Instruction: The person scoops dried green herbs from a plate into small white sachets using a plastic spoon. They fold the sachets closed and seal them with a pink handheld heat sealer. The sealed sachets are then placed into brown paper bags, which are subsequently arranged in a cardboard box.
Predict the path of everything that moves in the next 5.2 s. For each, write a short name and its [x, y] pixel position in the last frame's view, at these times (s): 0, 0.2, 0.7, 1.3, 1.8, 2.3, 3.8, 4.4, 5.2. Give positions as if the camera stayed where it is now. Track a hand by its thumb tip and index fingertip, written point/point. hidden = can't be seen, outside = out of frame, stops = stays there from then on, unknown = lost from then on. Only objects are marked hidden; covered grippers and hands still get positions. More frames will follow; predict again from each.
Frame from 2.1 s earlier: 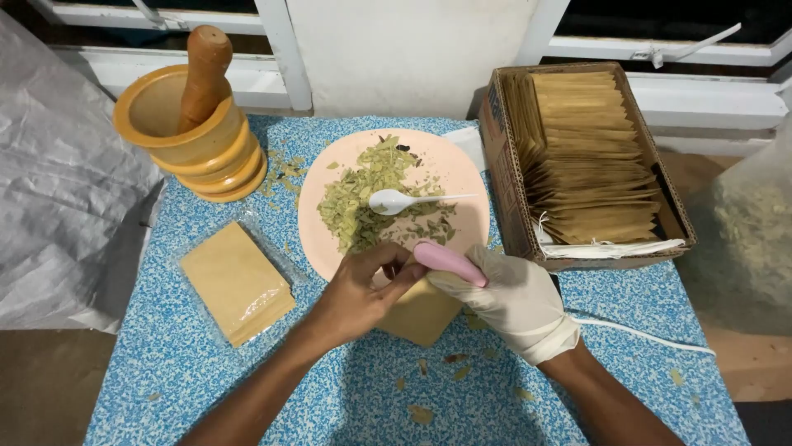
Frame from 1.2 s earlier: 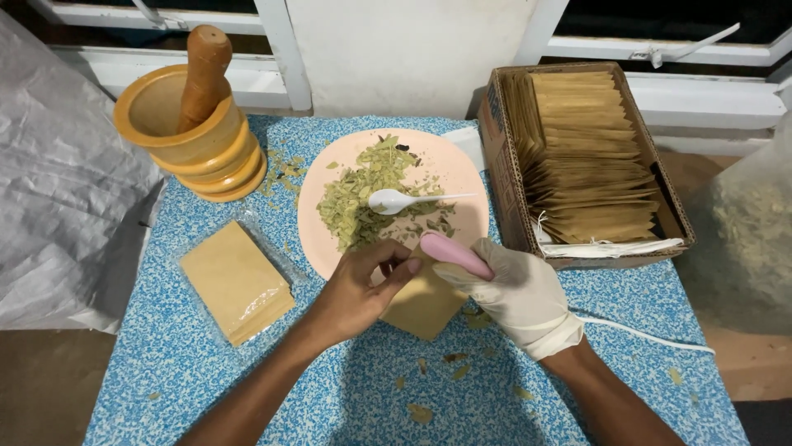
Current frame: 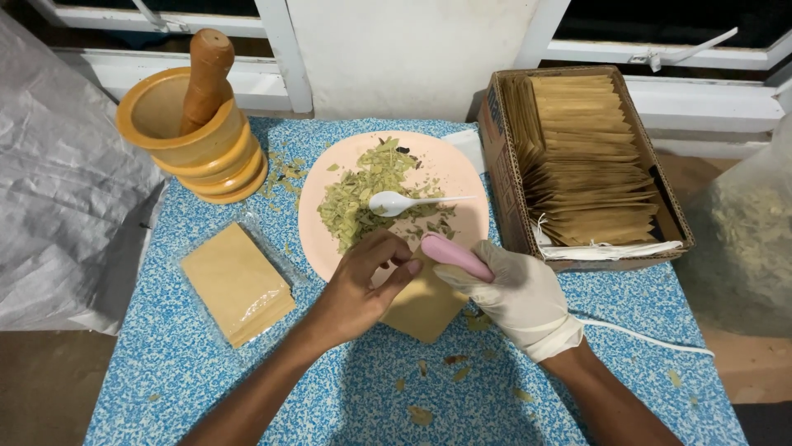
pink handheld heat sealer: [467, 260] [467, 261] [470, 257] [562, 318] [627, 319] [618, 319] [654, 341] stops
brown paper bag: [426, 302] [426, 302] [425, 299] [430, 287] [434, 287] [434, 286] [428, 287] [437, 264] [529, 242]
left hand: [416, 267]/[409, 272] [417, 268]/[410, 274] [416, 267]/[412, 274] [413, 262]/[400, 278] [416, 263]/[406, 274] [415, 263]/[407, 273] [419, 264]/[414, 265] [418, 265]/[413, 255] [508, 237]/[511, 233]
right hand: [445, 277]/[475, 287] [449, 276]/[477, 287] [448, 269]/[477, 276] [534, 350]/[540, 292] [599, 345]/[589, 292] [591, 342]/[619, 288] [441, 265]/[445, 277] [446, 257]/[453, 266] [525, 243]/[514, 222]

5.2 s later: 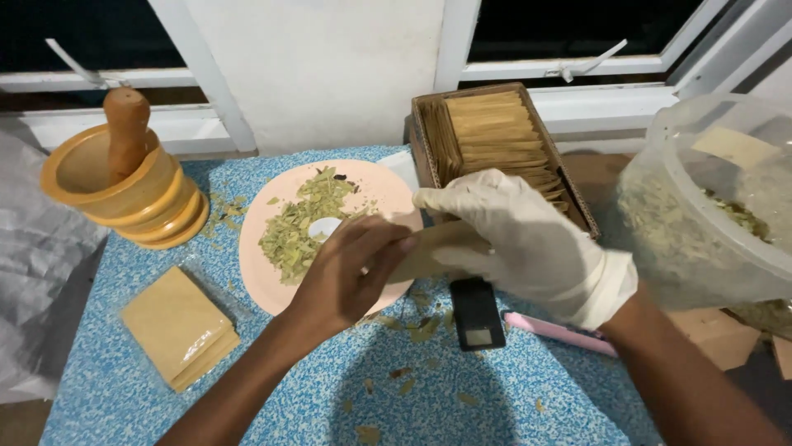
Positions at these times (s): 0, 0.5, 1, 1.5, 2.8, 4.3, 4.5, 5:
brown paper bag: [433, 250] [474, 195] [501, 134] [504, 134] [519, 135] [521, 105] [516, 97] [506, 100]
left hand: [410, 248]/[415, 244] [454, 189]/[456, 196] [461, 147]/[461, 154] [489, 151]/[491, 151] [453, 157]/[449, 142] [495, 146]/[483, 149] [492, 141]/[482, 136] [496, 151]/[487, 135]
right hand: [431, 251]/[422, 234] [491, 191]/[485, 179] [521, 141]/[525, 125] [522, 154]/[503, 113] [532, 143]/[528, 129] [557, 104]/[550, 94] [552, 96]/[542, 96] [537, 92]/[535, 97]

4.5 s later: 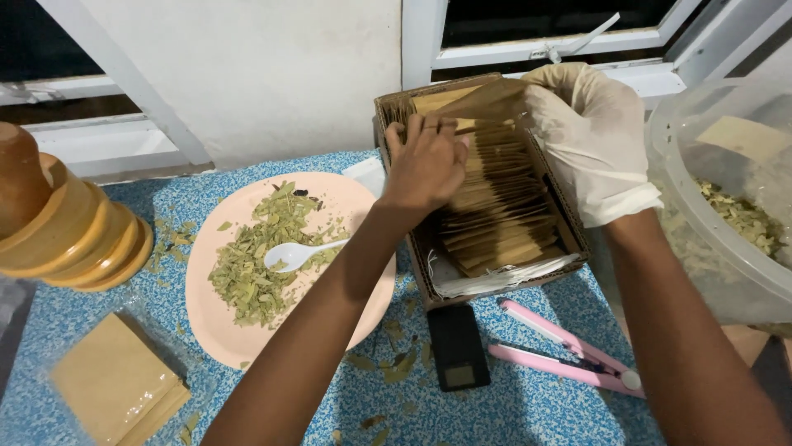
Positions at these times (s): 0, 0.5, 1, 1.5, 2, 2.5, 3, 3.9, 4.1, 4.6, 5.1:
brown paper bag: [483, 100] [473, 102] [460, 104] [461, 102] [452, 113] [452, 117] [460, 123] hidden hidden hidden hidden
left hand: [467, 142]/[456, 135] [472, 154]/[461, 133] [467, 155]/[457, 139] [454, 151]/[455, 139] [452, 156]/[456, 141] [464, 157]/[458, 144] [468, 154]/[455, 125] [470, 158]/[448, 127] [469, 157]/[448, 127] [475, 192]/[476, 160] [475, 187]/[474, 154]
right hand: [530, 92]/[518, 92] [514, 86]/[510, 92] [504, 91]/[493, 109] [502, 79]/[499, 92] [477, 94]/[479, 103] [468, 127]/[478, 123] [490, 133]/[481, 113] [492, 147]/[474, 111] [500, 137]/[484, 109] [492, 169]/[483, 145] [481, 186]/[476, 149]

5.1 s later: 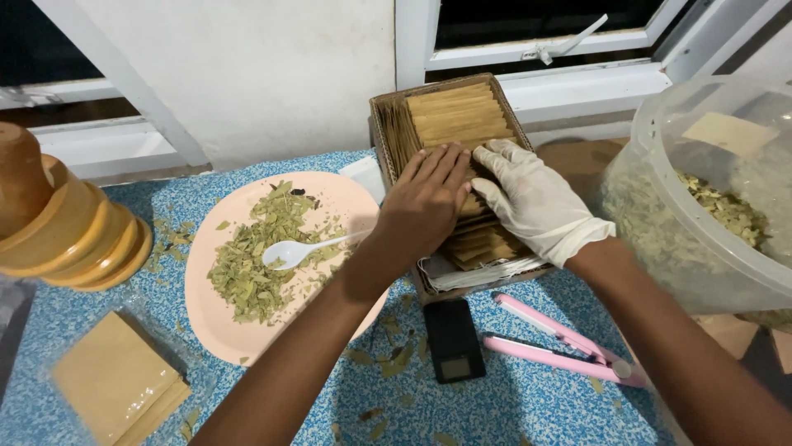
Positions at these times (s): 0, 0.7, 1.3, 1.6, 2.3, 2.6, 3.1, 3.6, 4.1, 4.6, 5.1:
left hand: [470, 186]/[469, 154] [479, 230]/[464, 164] [479, 221]/[464, 169] [476, 221]/[464, 171] [457, 218]/[455, 170] [471, 280]/[453, 270] [466, 289]/[452, 281] [447, 297]/[443, 265] [389, 306]/[396, 278] [452, 265]/[444, 259] [452, 274]/[441, 284]
right hand: [476, 185]/[470, 149] [471, 180]/[472, 147] [469, 190]/[474, 148] [465, 193]/[470, 154] [482, 215]/[482, 204] [477, 261]/[472, 256] [473, 283]/[466, 280] [474, 288]/[476, 274] [482, 261]/[479, 243] [458, 292]/[455, 283] [470, 304]/[466, 277]

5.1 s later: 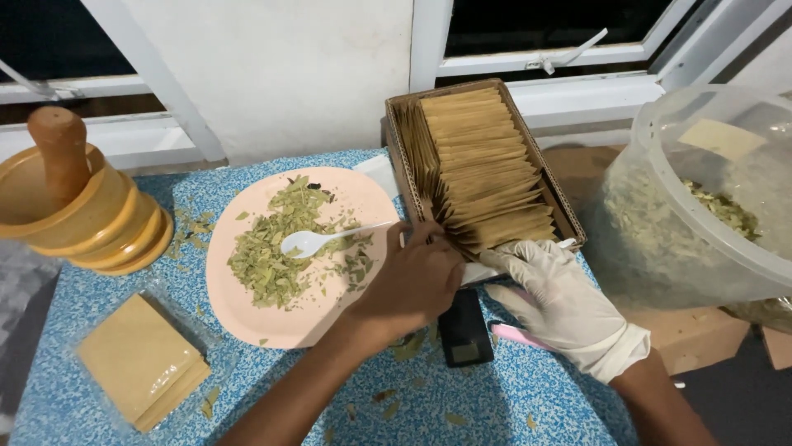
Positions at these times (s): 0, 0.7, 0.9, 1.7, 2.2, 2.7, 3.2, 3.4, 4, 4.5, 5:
small white sachet: hidden [480, 267] [480, 264] [476, 248] [400, 264] [334, 307] [328, 332] [328, 334] [334, 329] stops
left hand: [463, 264]/[450, 275] [458, 263]/[451, 273] [455, 265]/[455, 269] [470, 237]/[471, 233] [394, 259]/[386, 245] [331, 304]/[325, 300] [321, 309]/[325, 315] [308, 303]/[325, 297] [306, 307]/[321, 293] [309, 309]/[321, 294] [313, 313]/[317, 293]
right hand: [480, 290]/[477, 266] [484, 277]/[472, 238] [493, 247]/[470, 233] [484, 248]/[481, 228] [404, 242]/[408, 233] [344, 313]/[349, 304] [317, 327]/[332, 339] [330, 318]/[341, 329] [329, 326]/[332, 314] [322, 316]/[329, 310] [338, 312]/[346, 304]

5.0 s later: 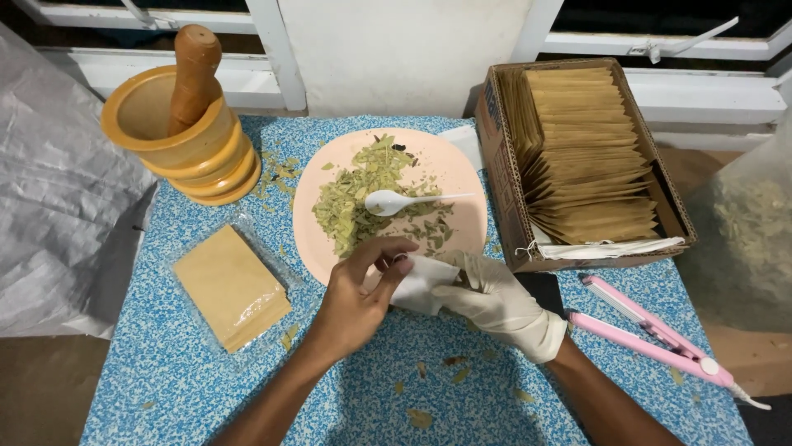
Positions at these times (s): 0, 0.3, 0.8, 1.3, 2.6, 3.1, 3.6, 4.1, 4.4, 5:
small white sachet: [423, 284] [429, 286] [429, 274] [426, 265] [429, 272] [426, 274] [430, 262] [426, 271] [425, 268] [427, 277]
left hand: [408, 266]/[413, 247] [413, 270]/[419, 251] [402, 263]/[407, 250] [399, 257]/[398, 245] [416, 271]/[414, 273] [417, 272]/[417, 269] [414, 273]/[412, 272] [415, 264]/[407, 270] [417, 272]/[405, 268] [417, 278]/[412, 269]
right hand: [427, 269]/[433, 263] [429, 264]/[430, 261] [425, 259]/[421, 256] [416, 280]/[408, 261] [426, 288]/[415, 278] [414, 289]/[410, 280] [426, 262]/[407, 255] [433, 286]/[420, 281] [435, 294]/[420, 283] [458, 299]/[438, 286]

